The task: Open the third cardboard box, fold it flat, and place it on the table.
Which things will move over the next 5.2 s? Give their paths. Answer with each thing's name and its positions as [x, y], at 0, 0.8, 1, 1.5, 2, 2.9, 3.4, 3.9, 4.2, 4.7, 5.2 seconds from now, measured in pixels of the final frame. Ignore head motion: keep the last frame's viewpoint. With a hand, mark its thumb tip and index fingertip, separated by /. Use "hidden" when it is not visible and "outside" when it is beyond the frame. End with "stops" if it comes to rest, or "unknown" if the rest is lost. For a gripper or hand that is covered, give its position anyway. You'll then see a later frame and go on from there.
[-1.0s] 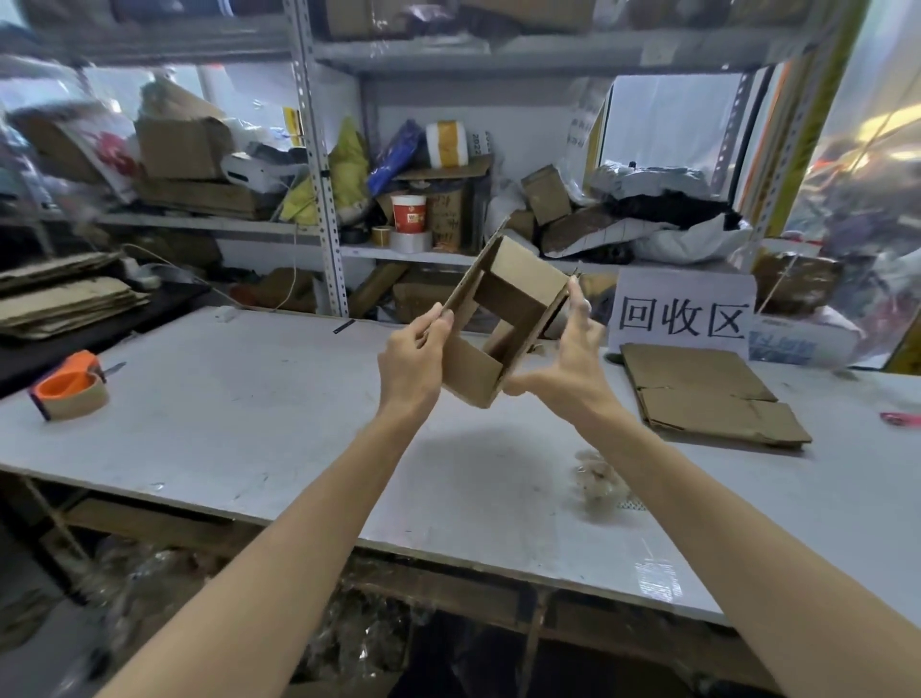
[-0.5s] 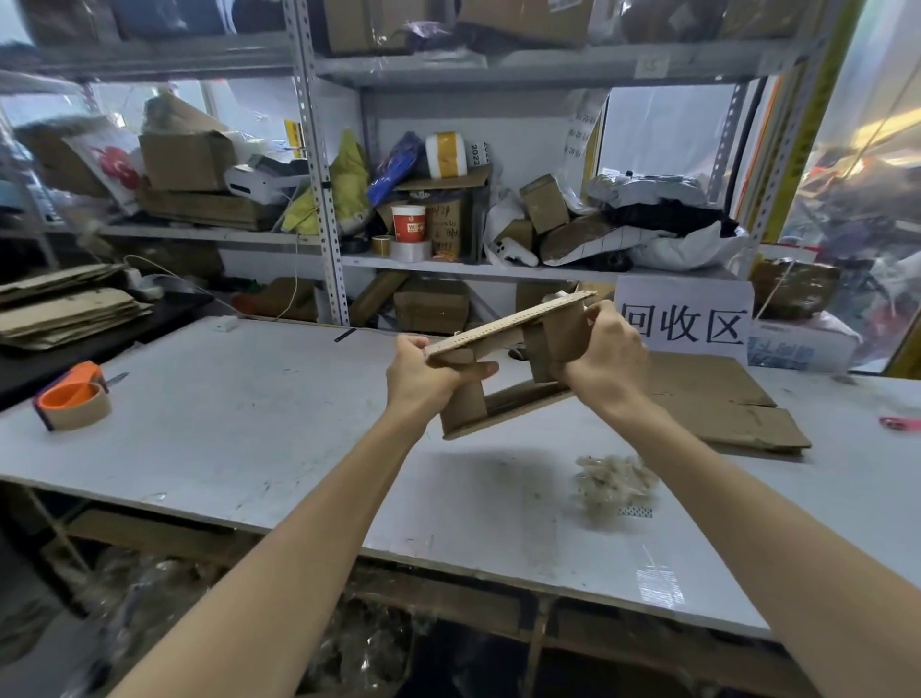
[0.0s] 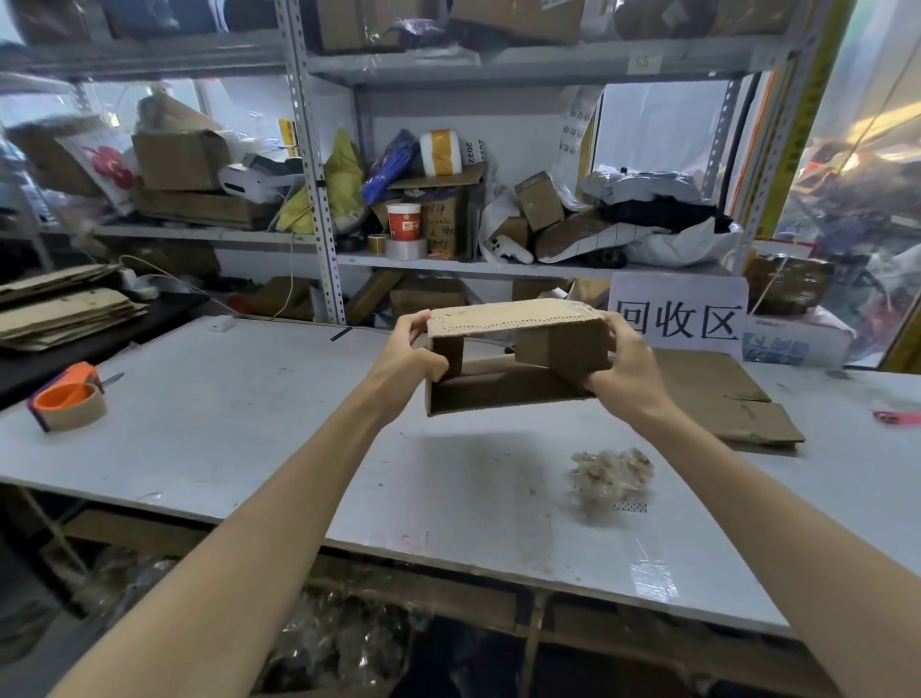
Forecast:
small brown cardboard box: [518, 355] [485, 325] [496, 333] [503, 331] [512, 349] [574, 319] [562, 375] [589, 360] [656, 371] [713, 375] [694, 387]
left hand: [448, 374]/[436, 312] [388, 305]/[405, 318] [430, 321]/[412, 311] [440, 320]/[422, 316] [456, 336]/[435, 326] [499, 365]/[500, 332] [501, 363]/[466, 311] [541, 376]/[518, 343] [605, 393]/[577, 360] [664, 389]/[650, 370] [653, 404]/[635, 391]
right hand: [576, 375]/[583, 311] [595, 311]/[580, 343] [589, 296]/[580, 321] [582, 345]/[568, 315] [553, 353]/[589, 331] [560, 306]/[559, 309] [624, 359]/[626, 328] [634, 391]/[679, 348] [706, 409]/[748, 367] [759, 396]/[790, 371] [748, 407]/[754, 403]

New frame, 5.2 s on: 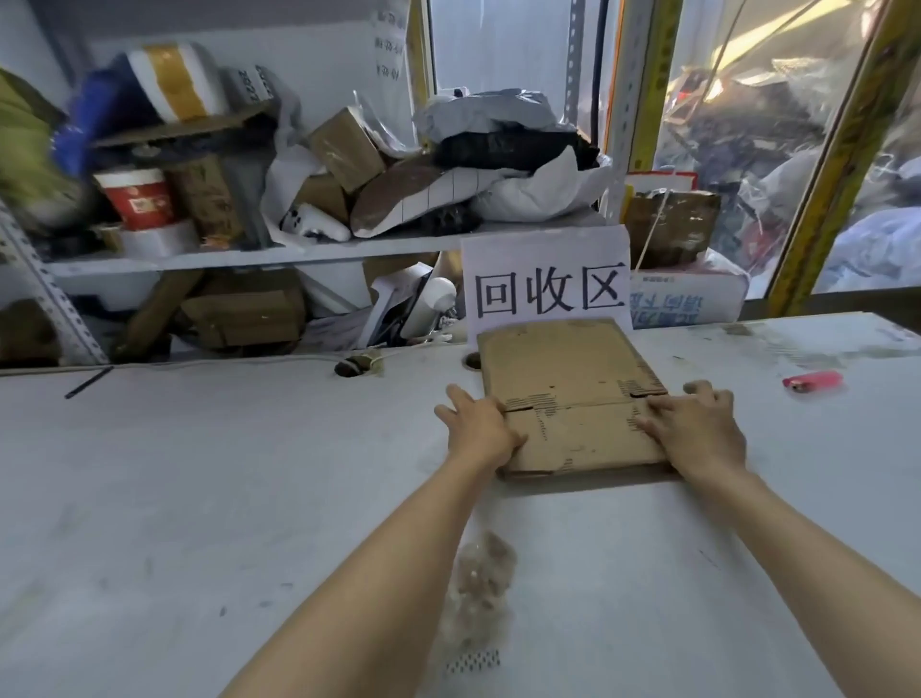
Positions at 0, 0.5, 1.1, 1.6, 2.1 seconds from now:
crumpled wad of clear tape: [479, 590] [479, 590] [448, 603] [354, 556] [367, 553]
left hand: [522, 429]/[500, 409] [430, 596]/[426, 539] [414, 670]/[412, 579] [308, 609]/[312, 551] [342, 572]/[338, 551]
right hand: [643, 414]/[649, 404] [436, 566]/[484, 539] outside/[433, 606] [344, 566]/[335, 543] [350, 566]/[354, 557]

